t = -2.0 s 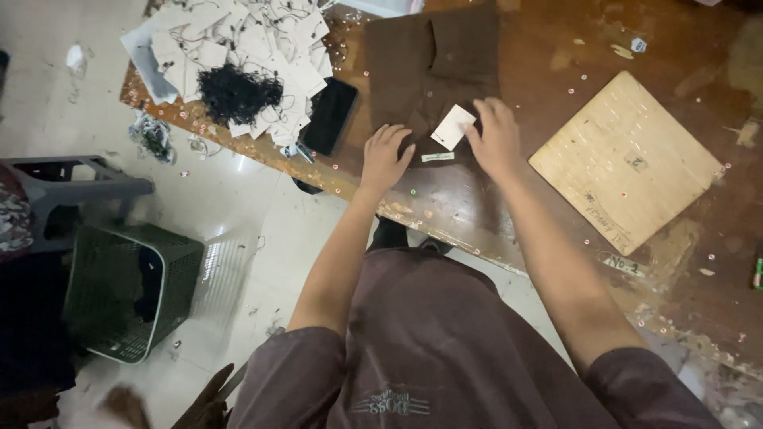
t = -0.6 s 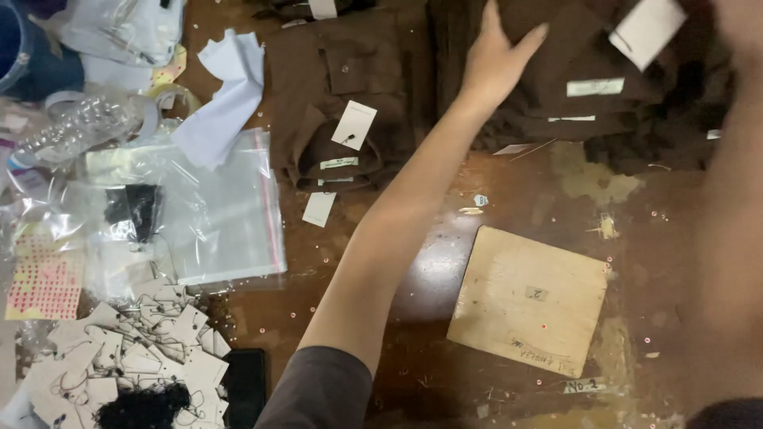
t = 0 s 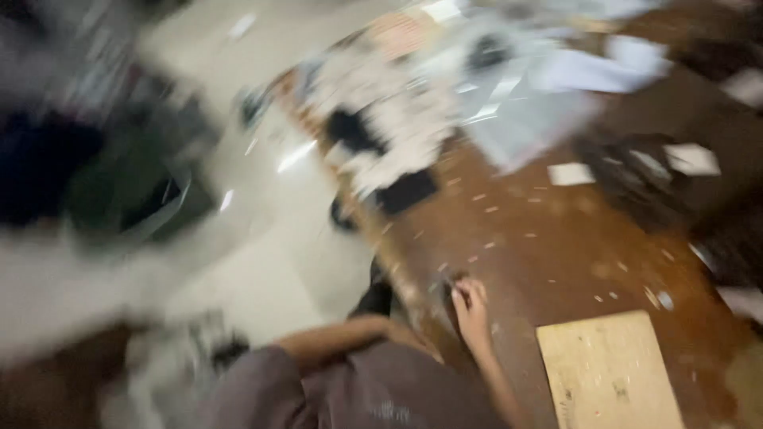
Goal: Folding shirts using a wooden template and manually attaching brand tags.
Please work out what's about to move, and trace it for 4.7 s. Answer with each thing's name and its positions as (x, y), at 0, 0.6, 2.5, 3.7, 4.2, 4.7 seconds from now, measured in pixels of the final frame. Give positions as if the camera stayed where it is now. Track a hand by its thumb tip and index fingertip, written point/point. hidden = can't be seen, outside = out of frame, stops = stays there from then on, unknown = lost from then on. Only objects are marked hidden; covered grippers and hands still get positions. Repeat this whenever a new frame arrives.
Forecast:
brown shirt: hidden outside outside (559, 340) (545, 330) (561, 330)
left hand: (434, 357)/(442, 359) outside (420, 359)/(419, 361) (562, 287)/(572, 272) (567, 340)/(580, 320) (477, 274)/(488, 259)
right hand: (459, 293)/(460, 286) (263, 398)/(264, 387) unknown

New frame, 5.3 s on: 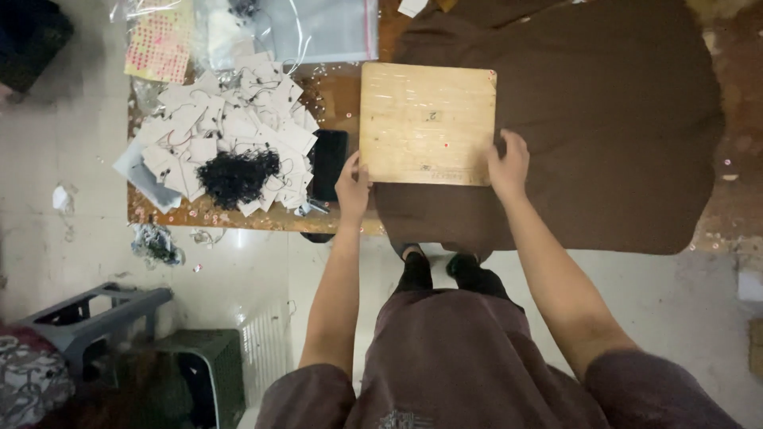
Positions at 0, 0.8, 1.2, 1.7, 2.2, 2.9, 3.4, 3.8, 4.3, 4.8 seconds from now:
brown shirt: (548, 131) (563, 171) (571, 124) (564, 108) (577, 78) (584, 76) (557, 122) (537, 121) (557, 116) (547, 138)
square wooden folding board: (428, 125) (380, 130) stops
left hand: (363, 168)/(356, 154) (407, 270)/(396, 260) (404, 116)/(375, 100) (370, 212)/(362, 205) (484, 127)/(483, 114) (457, 5)/(424, 5) (423, 130)/(433, 116) (431, 136)/(430, 122) (435, 123)/(443, 110) (451, 145)/(440, 123)
right hand: (494, 151)/(505, 136) (622, 270)/(616, 257) (676, 165)/(675, 159) (578, 182)/(591, 178) (614, 0)/outside outside (646, 166)/(646, 160) outside (604, 228)/(595, 224) (474, 82)/(478, 62)

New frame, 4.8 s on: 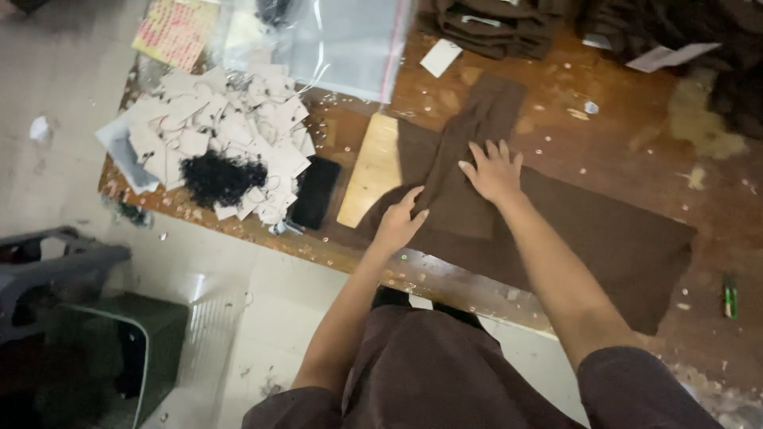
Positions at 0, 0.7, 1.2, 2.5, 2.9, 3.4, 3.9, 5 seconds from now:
brown shirt: (519, 232) (536, 224) (525, 231) (420, 197) (419, 188) (457, 222) (464, 201) (406, 169)
square wooden folding board: (372, 167) (372, 167) (372, 167) (365, 163) (410, 167) (499, 277) (546, 232) (620, 199)
left hand: (427, 214)/(423, 188) (554, 263)/(549, 238) (654, 338)/(650, 307) (372, 226)/(368, 242) (377, 243)/(357, 241) (447, 287)/(431, 280) (446, 260)/(439, 255) (298, 112)/(292, 91)
right hand: (465, 159)/(475, 140) (684, 262)/(698, 242) (651, 237)/(651, 225) (397, 139)/(388, 126) (460, 145)/(465, 118) (516, 227)/(512, 218) (583, 258)/(581, 259) (403, 177)/(409, 147)

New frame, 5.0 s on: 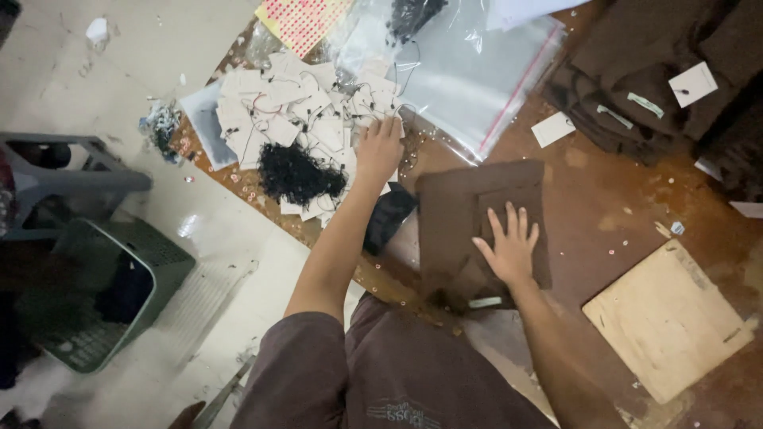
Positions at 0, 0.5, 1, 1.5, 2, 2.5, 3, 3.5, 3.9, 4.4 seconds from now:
brown shirt: (483, 232) (512, 245) (503, 243) (508, 250) stops
white paper brand tag: (381, 113) (511, 273) (504, 314) (499, 346) (499, 339) (508, 341) (518, 343) (514, 337) (513, 334) (498, 327)
left hand: (394, 141)/(397, 121) (505, 286)/(509, 281) (503, 309)/(502, 304) (514, 315)/(517, 312) (508, 287)/(507, 285) (513, 307)/(504, 277) (515, 327)/(527, 305) (510, 321)/(523, 301) (511, 319)/(525, 300) (492, 304)/(487, 279)
right hand: (476, 237)/(491, 209) (514, 279)/(510, 274) (539, 332)/(540, 319) (506, 312)/(502, 300) (488, 338)/(500, 322) (513, 334)/(514, 328) (519, 330)/(519, 325) (510, 315)/(511, 308) (511, 311)/(511, 306) (495, 342)/(503, 340)

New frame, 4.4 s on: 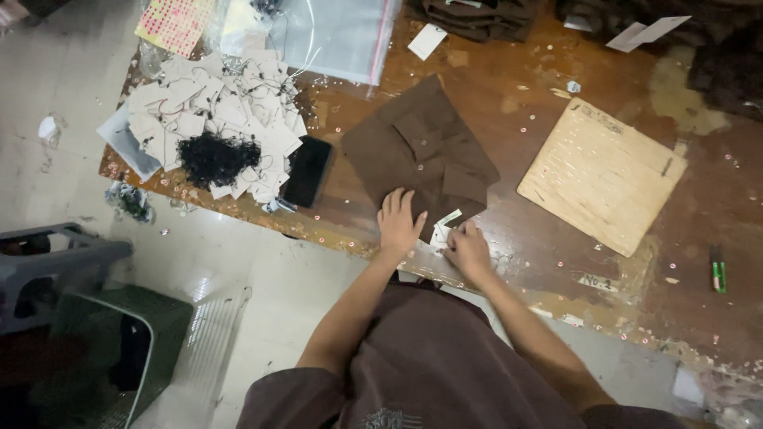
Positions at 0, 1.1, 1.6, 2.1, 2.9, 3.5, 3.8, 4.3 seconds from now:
brown shirt: (421, 157) (427, 152) outside outside outside hidden hidden hidden
white paper brand tag: (440, 236) (412, 182) (725, 12) outside outside hidden hidden hidden
left hand: (422, 213)/(411, 192) (416, 175)/(380, 168) (714, 13)/outside outside (619, 39)/(629, 1) outside outside outside
right hand: (447, 255)/(453, 250) (462, 160)/(474, 156) outside outside (656, 20)/(668, 5) outside outside outside

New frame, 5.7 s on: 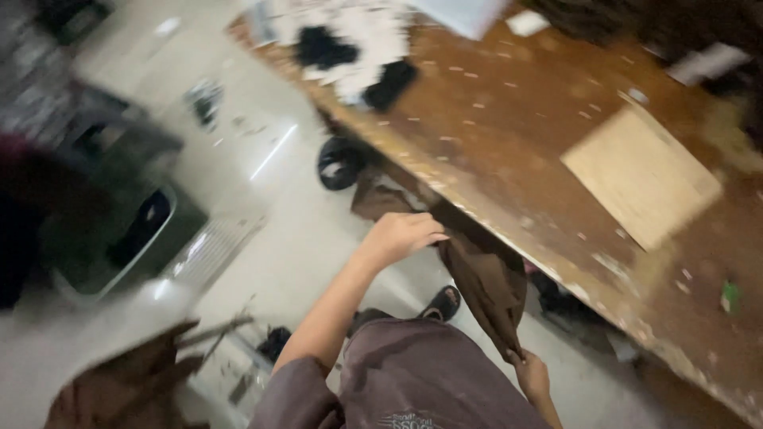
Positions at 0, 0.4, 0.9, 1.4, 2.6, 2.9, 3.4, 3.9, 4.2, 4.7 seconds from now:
brown shirt: (471, 268) (636, 289) (530, 143) (549, 182) (550, 161) (565, 165) (565, 165) (557, 178) (570, 163) (578, 145)
square wooden folding board: (641, 174) (641, 174) (641, 174) (641, 174) (701, 194) (481, 118) (482, 97) stops
left hand: (444, 239)/(437, 237) (491, 186)/(484, 186) (422, 91)/(419, 79) (523, 72)/(523, 57) (498, 77)/(501, 66) (424, 92)/(425, 90) (380, 132)/(381, 130) (402, 192)/(398, 189) (458, 82)/(455, 62) (403, 150)/(393, 138)
right hand: (509, 352)/(513, 353) outside (526, 94)/(545, 68) (636, 183)/(657, 191) (679, 284)/(697, 275) (518, 172)/(521, 172) (560, 284)/(574, 294) (557, 268)/(557, 261) (633, 227)/(636, 241) (544, 192)/(569, 193)

